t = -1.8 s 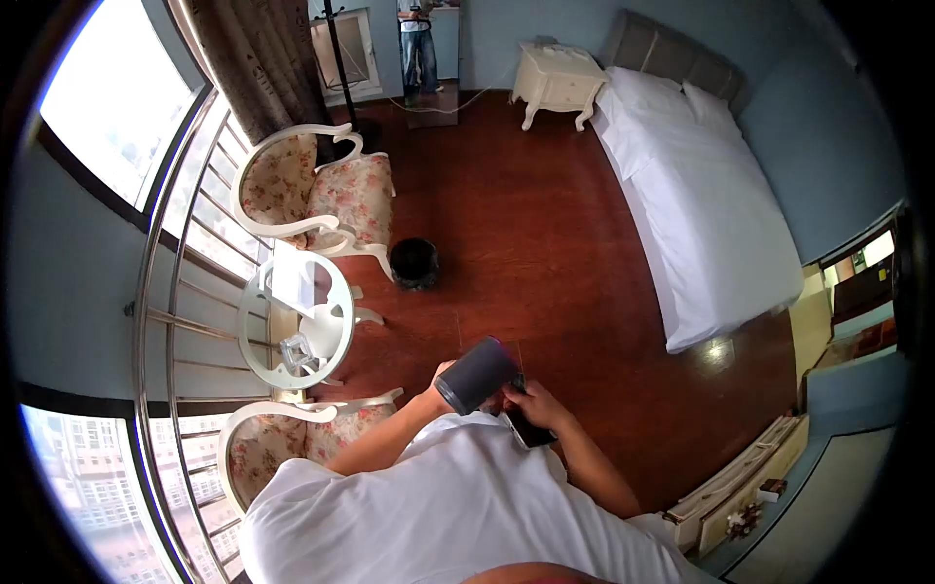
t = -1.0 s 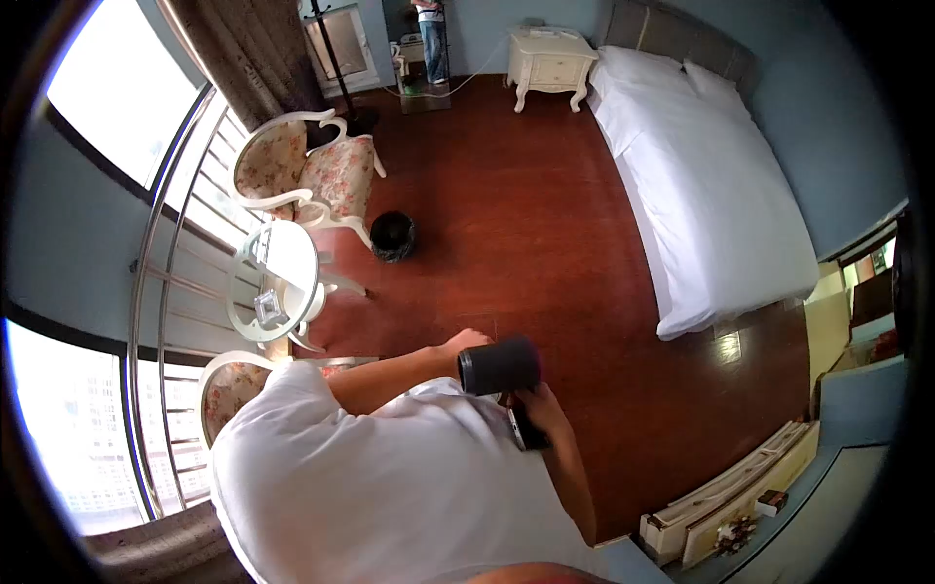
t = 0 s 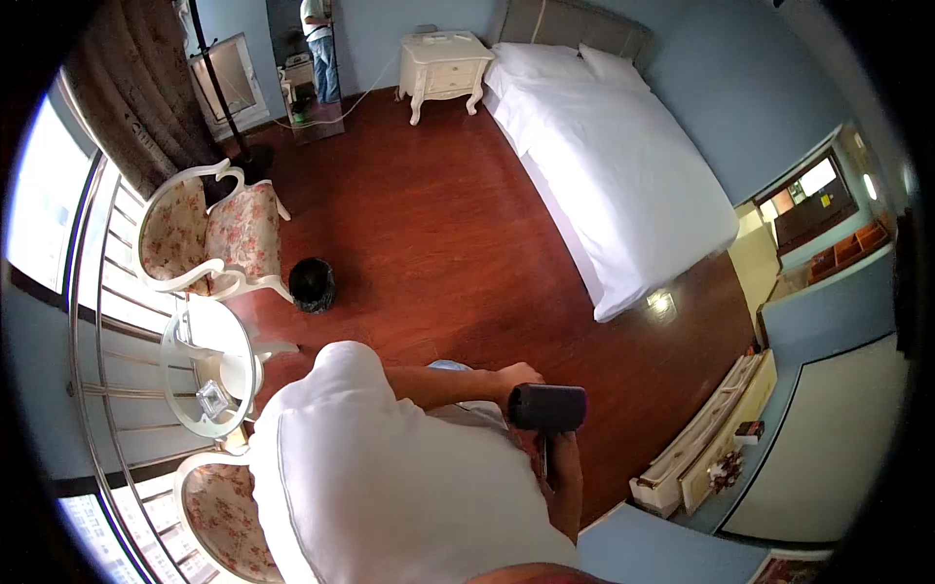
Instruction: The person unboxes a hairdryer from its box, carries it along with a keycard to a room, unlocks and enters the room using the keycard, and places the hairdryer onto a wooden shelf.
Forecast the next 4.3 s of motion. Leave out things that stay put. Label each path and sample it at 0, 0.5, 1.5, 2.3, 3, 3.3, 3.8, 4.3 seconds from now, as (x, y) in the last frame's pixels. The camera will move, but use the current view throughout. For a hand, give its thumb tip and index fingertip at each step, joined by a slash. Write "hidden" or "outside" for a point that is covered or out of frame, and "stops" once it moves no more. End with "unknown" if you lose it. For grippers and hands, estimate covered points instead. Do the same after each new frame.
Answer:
dark gray hairdryer: (546, 409) (495, 385) (550, 308) (698, 271) (778, 300) (777, 259) (789, 242) (795, 214)
black smartphone: (546, 456) (484, 433) (536, 362) (703, 316) (779, 342) (787, 295) (798, 266) (802, 231)
left hand: (519, 414)/(531, 401) (462, 388)/(473, 376) (519, 308)/(529, 299) (708, 295)/(701, 290) (780, 310)/(782, 310) (783, 275)/(779, 273) (793, 248)/(790, 246) (798, 222)/(798, 220)
right hand: (555, 421)/(548, 417) (494, 399)/(487, 395) (533, 327)/(527, 327) (716, 297)/(699, 296) (782, 333)/(777, 331) (785, 283)/(783, 286) (796, 261)/(795, 260) (802, 229)/(800, 231)

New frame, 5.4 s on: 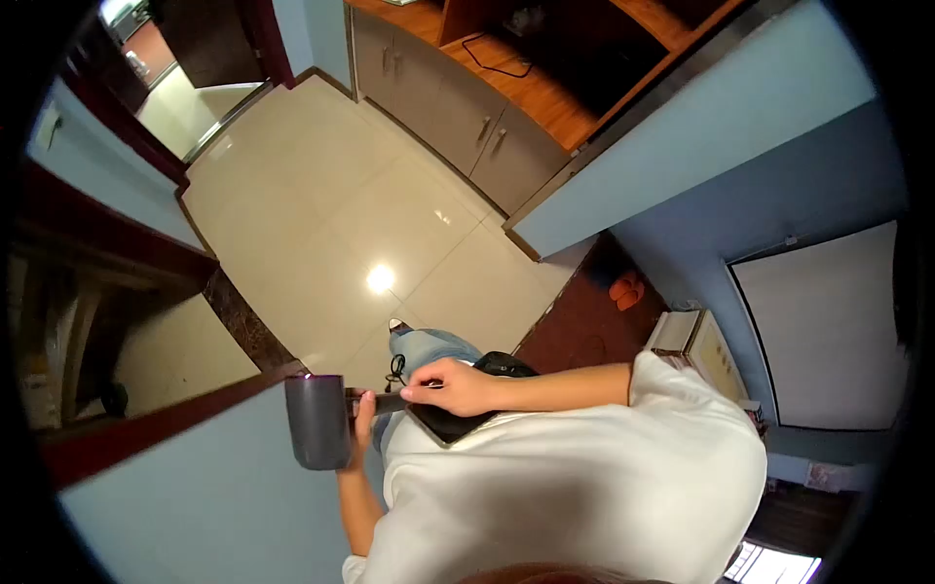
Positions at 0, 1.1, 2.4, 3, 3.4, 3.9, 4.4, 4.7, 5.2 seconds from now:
dark gray hairdryer: (324, 418) (99, 311) hidden hidden hidden hidden (39, 363) (40, 364) (47, 378)
black smartphone: (449, 419) (113, 254) (40, 362) (30, 363) hidden hidden (45, 397) (43, 385) (48, 375)
left hand: (369, 395)/(358, 394) (102, 289)/(102, 297) unknown
right hand: (407, 396)/(414, 399) (105, 260)/(111, 265) (37, 369)/(41, 367) unknown

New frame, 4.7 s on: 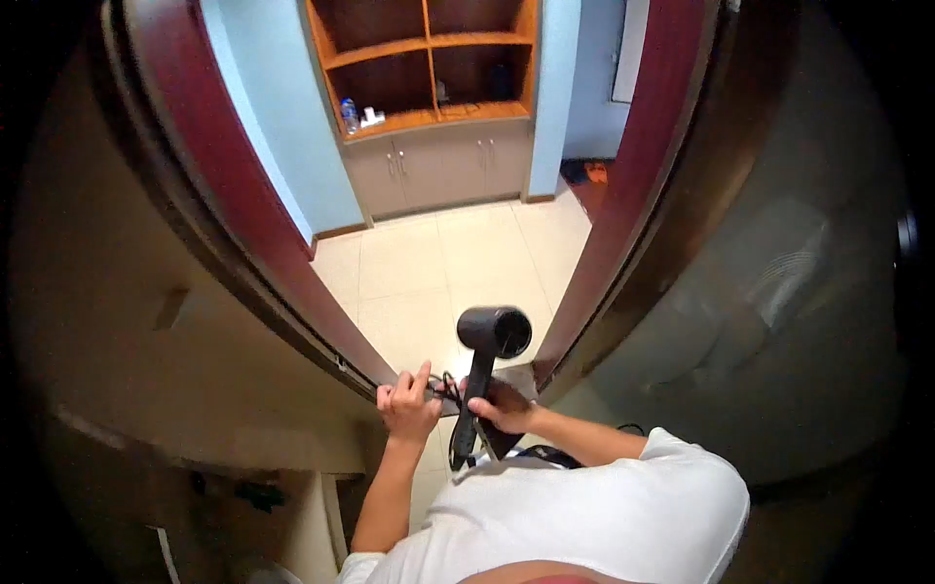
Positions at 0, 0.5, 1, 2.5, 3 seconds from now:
dark gray hairdryer: (485, 352) (543, 286) (553, 308) (448, 135) (479, 104)
black smartphone: (500, 431) (507, 366) (486, 361) (447, 160) (482, 121)
left hand: (446, 343)/(439, 328) (491, 305)/(517, 289) (529, 304)/(544, 273) (399, 161)/(398, 162) (384, 198)/(381, 204)
right hand: (478, 355)/(471, 348) (500, 325)/(501, 344) (498, 322)/(499, 340) (439, 146)/(446, 158) (475, 112)/(486, 116)

